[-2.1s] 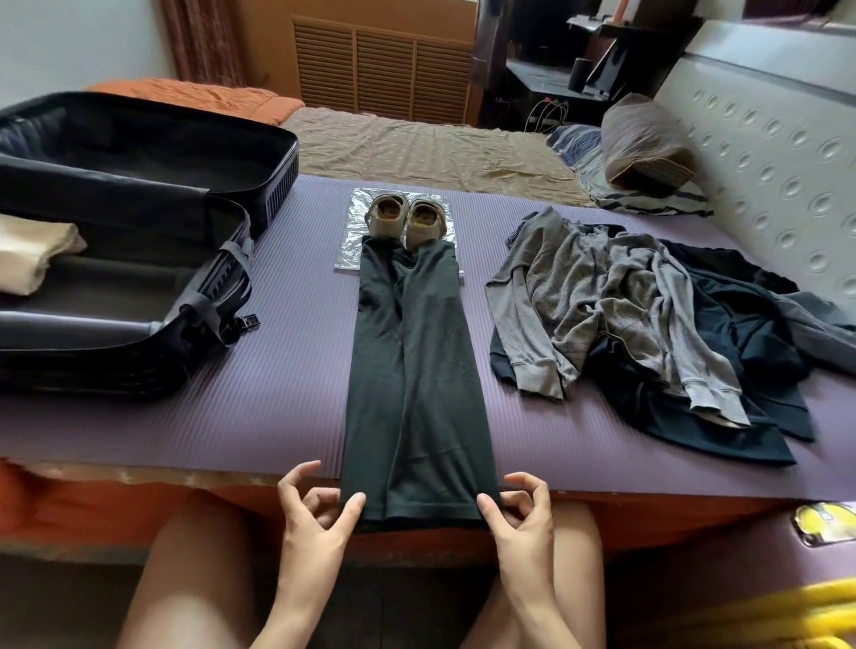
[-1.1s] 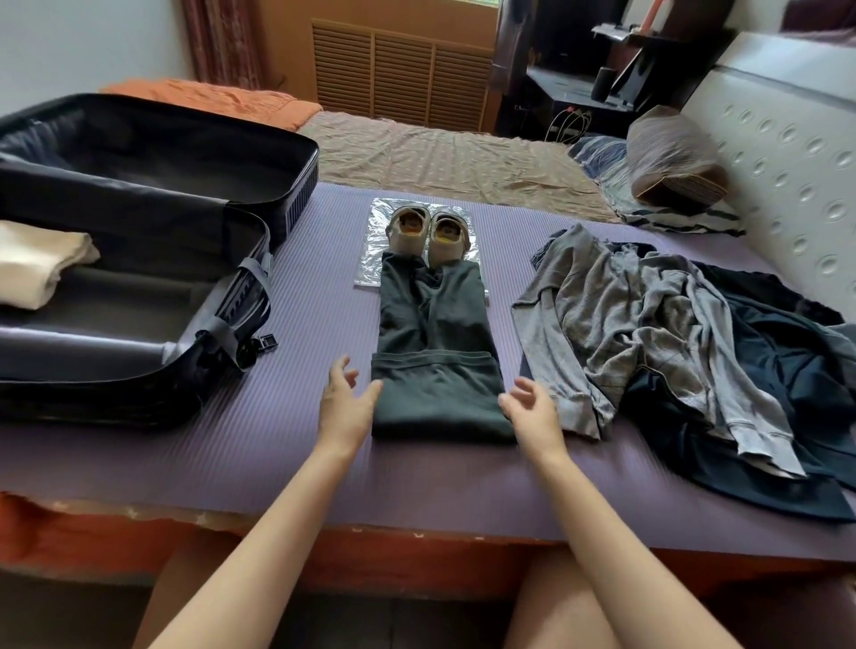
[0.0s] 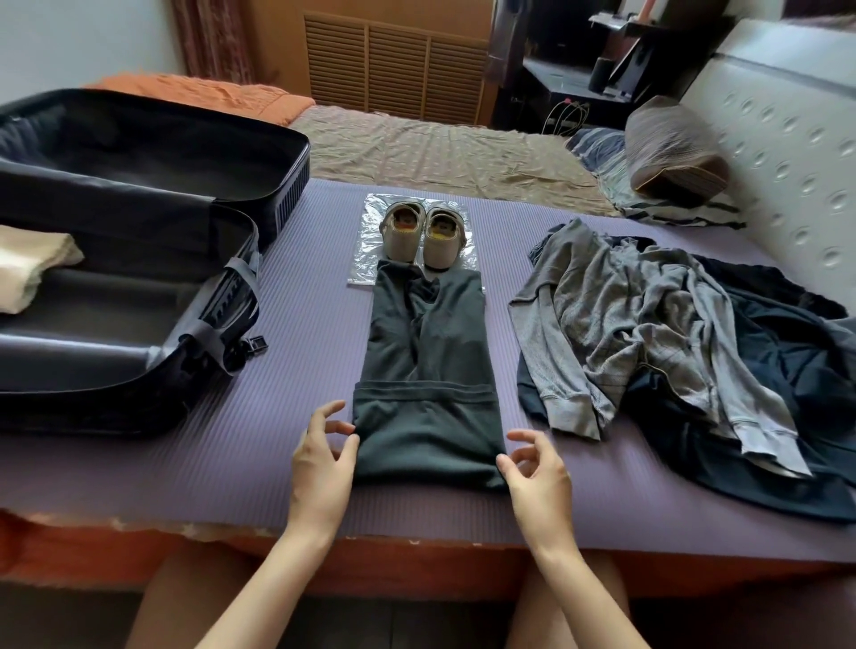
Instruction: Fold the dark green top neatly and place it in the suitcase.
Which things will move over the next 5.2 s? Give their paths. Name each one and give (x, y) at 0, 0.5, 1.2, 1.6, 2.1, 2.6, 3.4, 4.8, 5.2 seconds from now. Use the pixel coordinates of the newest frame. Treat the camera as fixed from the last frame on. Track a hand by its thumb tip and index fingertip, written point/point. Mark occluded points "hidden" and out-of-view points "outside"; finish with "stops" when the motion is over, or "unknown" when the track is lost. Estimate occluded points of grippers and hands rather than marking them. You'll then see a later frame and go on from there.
dark green top: (429, 379) (427, 405) (424, 403) (421, 412) (424, 381) (426, 397) (425, 409) (425, 383) (428, 388)
left hand: (357, 436)/(344, 403) (344, 447)/(349, 412) (362, 496)/(370, 476) (352, 476)/(363, 455) (373, 347)/(353, 333) (360, 414)/(336, 368) (373, 482)/(383, 434) (373, 352)/(346, 328) (369, 348)/(349, 336)
right hand: (498, 457)/(504, 437) (487, 463)/(493, 444) (481, 506)/(479, 495) (519, 473)/(508, 464) (482, 351)/(496, 346) (503, 437)/(531, 394) (468, 493)/(472, 441) (477, 350)/(508, 340) (481, 378)/(502, 355)

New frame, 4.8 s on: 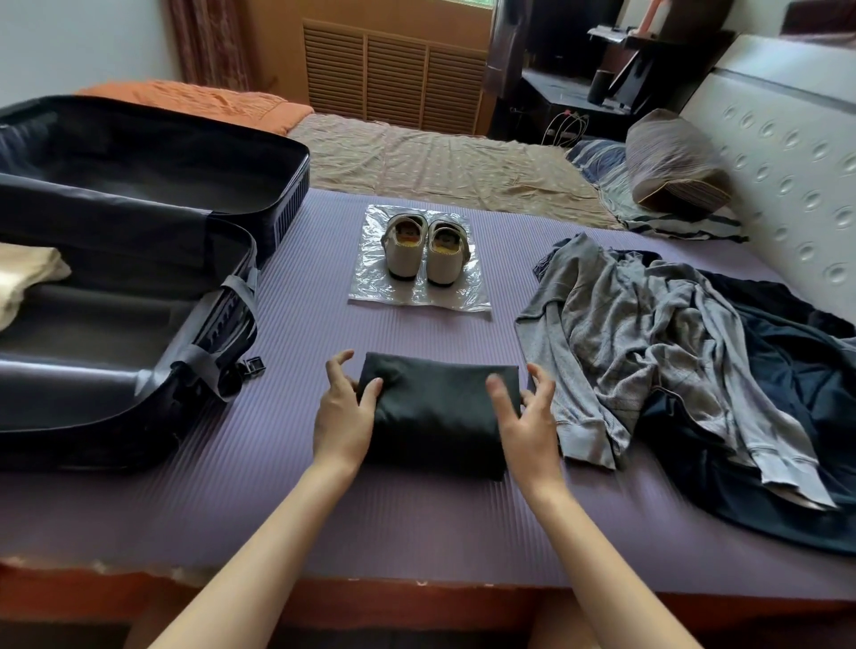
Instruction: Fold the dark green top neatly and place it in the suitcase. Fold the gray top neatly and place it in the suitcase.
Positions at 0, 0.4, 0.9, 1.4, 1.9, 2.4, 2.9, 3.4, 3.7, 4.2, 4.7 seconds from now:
dark green top: (436, 415) (437, 417) (434, 416) (388, 401) outside outside outside outside outside outside outside
left hand: (377, 376)/(349, 350) (373, 371)/(352, 358) (378, 386)/(352, 370) (330, 366)/(327, 344) outside outside outside outside outside outside (360, 243)/(367, 235)
right hand: (489, 377)/(519, 364) (490, 403)/(511, 378) (485, 415)/(510, 399) (464, 386)/(457, 363) (99, 279)/(100, 265) outside/(4, 214) outside/(38, 243) outside/(4, 230) outside/(9, 238) (70, 235)/(142, 222) (440, 263)/(452, 245)

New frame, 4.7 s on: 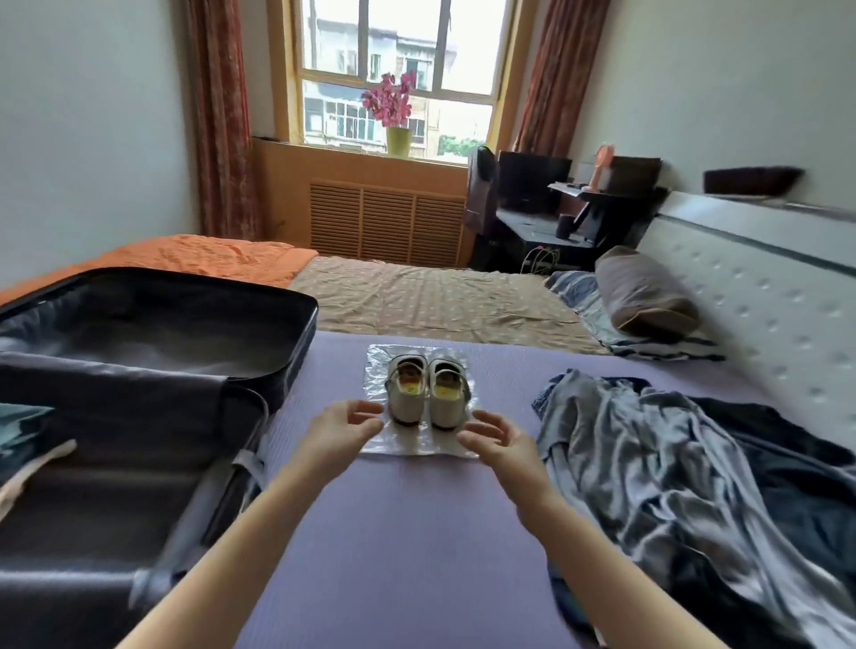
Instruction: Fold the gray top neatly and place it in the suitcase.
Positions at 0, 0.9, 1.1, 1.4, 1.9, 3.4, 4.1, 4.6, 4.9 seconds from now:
gray checked top: (662, 488) (712, 499) (708, 498) (685, 494) (647, 479) (559, 496) (520, 493) (523, 503) (534, 523)
left hand: (380, 421)/(385, 410) (520, 518)/(514, 525) (487, 525)/(482, 524) (394, 530)/(408, 512) (417, 534)/(409, 527) (392, 465)/(378, 443) (326, 415)/(320, 415) (427, 518)/(424, 508) (454, 606)/(449, 576)
right hand: (457, 439)/(466, 417) (524, 591)/(525, 588) (481, 631)/(479, 628) (484, 581)/(476, 562) (542, 507)/(535, 496) (429, 550)/(438, 510) (398, 550)/(396, 563) (505, 587)/(498, 567) (542, 635)/(548, 604)

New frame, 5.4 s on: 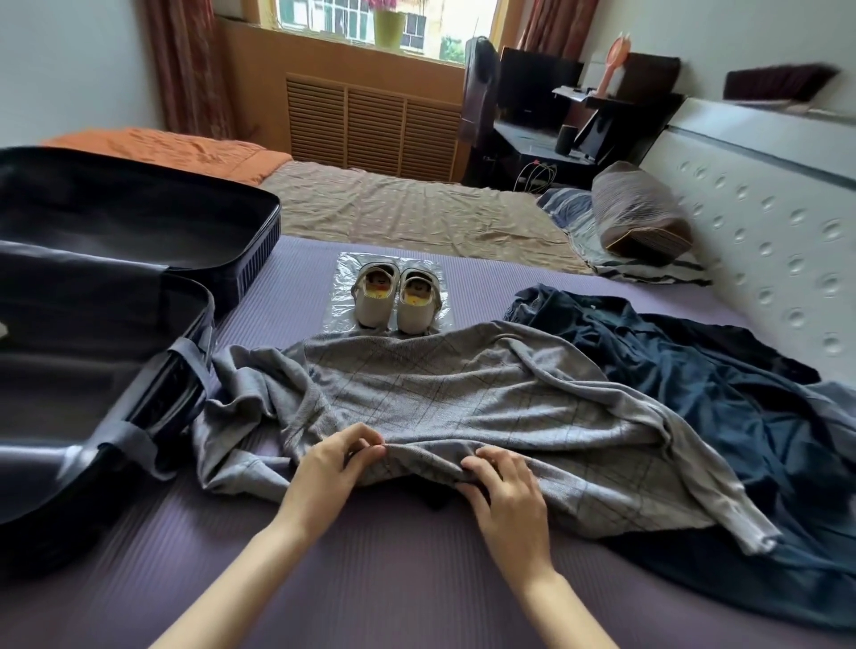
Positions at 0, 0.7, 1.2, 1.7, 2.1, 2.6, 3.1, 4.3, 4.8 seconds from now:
gray checked top: (475, 415) (435, 475) (432, 494) (404, 512) (416, 503) (407, 489) (398, 439) (400, 439) (408, 439)
left hand: (383, 451)/(384, 447) (272, 505)/(282, 487) (279, 553)/(251, 505) (180, 529)/(169, 487) (273, 560)/(280, 527) (292, 419)/(280, 398) (318, 394)/(289, 367) (248, 414)/(258, 378) (350, 396)/(333, 366)
right hand: (458, 484)/(465, 465) (373, 553)/(369, 526) (374, 589)/(378, 566) (333, 614)/(335, 610) (330, 629)/(330, 618) (355, 422)/(341, 408) (332, 339)/(322, 326) (313, 383)/(312, 353) (443, 322)/(450, 314)

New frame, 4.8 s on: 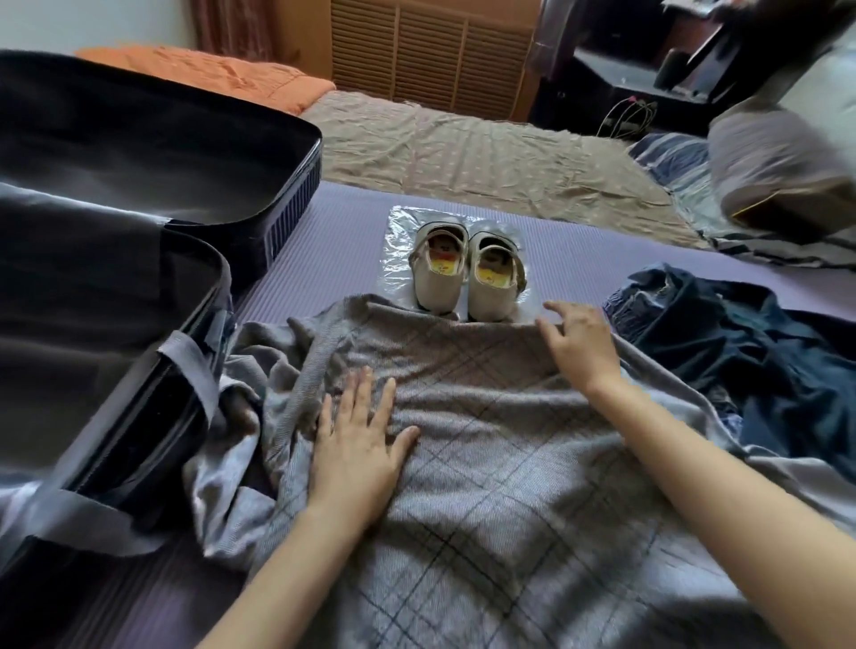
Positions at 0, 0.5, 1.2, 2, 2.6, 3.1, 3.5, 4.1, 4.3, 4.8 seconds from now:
gray checked top: (488, 482) (467, 479) (465, 459) (489, 472) (516, 485) (516, 520) (521, 566) (541, 597) (551, 610) (550, 634)
left hand: (417, 431)/(387, 368) (388, 290)/(378, 283) (388, 267)/(379, 269) (525, 458)/(491, 387) (542, 457)/(499, 400) (631, 647)/(580, 568) outside/(564, 595) outside outside outside
right hand: (539, 316)/(546, 303) (538, 338)/(546, 339) (554, 272)/(561, 276) (621, 368)/(646, 339) (722, 352)/(729, 339) outside outside outside outside outside

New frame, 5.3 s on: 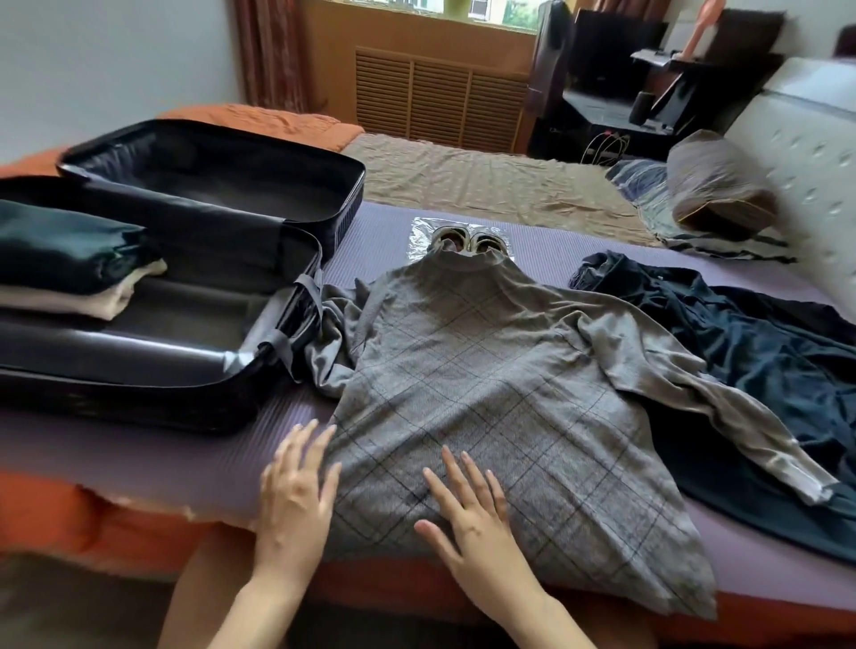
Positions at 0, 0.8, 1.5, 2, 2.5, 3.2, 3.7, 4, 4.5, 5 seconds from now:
gray checked top: (502, 415) (478, 394) (489, 401) (470, 383) (474, 375) (482, 365) (466, 372) (466, 369) (465, 365) (457, 370)
left hand: (339, 466)/(329, 430) (340, 464)/(342, 437) (366, 424)/(365, 387) (379, 341)/(382, 316) (397, 344)/(393, 332) (412, 261)/(395, 263) (378, 280)/(359, 262) (380, 318)/(349, 287) (332, 324)/(350, 295) (367, 300)/(364, 297)
right hand: (417, 515)/(422, 474) (348, 313)/(339, 321) (445, 404)/(462, 360) (506, 320)/(498, 331) (483, 398)/(485, 381) (535, 291)/(532, 301) (504, 323)/(511, 303) (498, 348)/(502, 315) (525, 331)/(522, 327) (483, 315)/(481, 311)

